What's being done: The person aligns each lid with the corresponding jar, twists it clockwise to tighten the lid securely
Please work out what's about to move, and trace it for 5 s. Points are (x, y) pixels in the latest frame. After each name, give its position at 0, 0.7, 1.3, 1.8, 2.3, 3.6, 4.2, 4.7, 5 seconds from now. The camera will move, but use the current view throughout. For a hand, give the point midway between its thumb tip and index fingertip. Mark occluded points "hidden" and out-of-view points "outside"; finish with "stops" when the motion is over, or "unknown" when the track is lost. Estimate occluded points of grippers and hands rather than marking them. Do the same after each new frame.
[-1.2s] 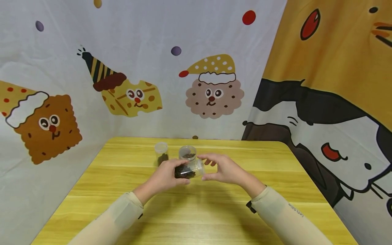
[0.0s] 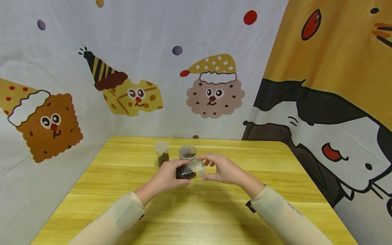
small clear jar with dark contents: (187, 171) (187, 170) (187, 170) (186, 170) (186, 171) (188, 172) (189, 173) (193, 172) (195, 172)
left hand: (192, 173) (191, 172) (190, 172) (189, 173) (189, 173) (191, 174) (189, 175) (195, 177) (198, 178)
right hand: (200, 170) (200, 168) (199, 168) (200, 169) (198, 168) (198, 171) (197, 172) (199, 165) (205, 162)

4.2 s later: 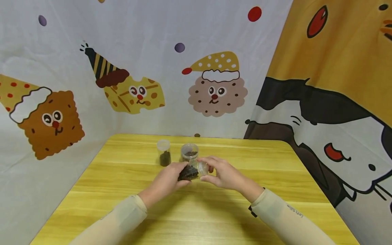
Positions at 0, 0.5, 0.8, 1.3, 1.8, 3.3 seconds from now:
small clear jar with dark contents: (190, 171) (194, 171) (197, 171) (205, 167) (217, 157) (219, 156)
translucent round jar lid: (203, 168) (201, 164) (201, 164) (208, 159) (219, 150) (220, 148)
left hand: (191, 174) (197, 176) (200, 177) (211, 170) (220, 160) (218, 163)
right hand: (199, 170) (201, 164) (207, 161) (219, 161) (230, 161) (237, 163)

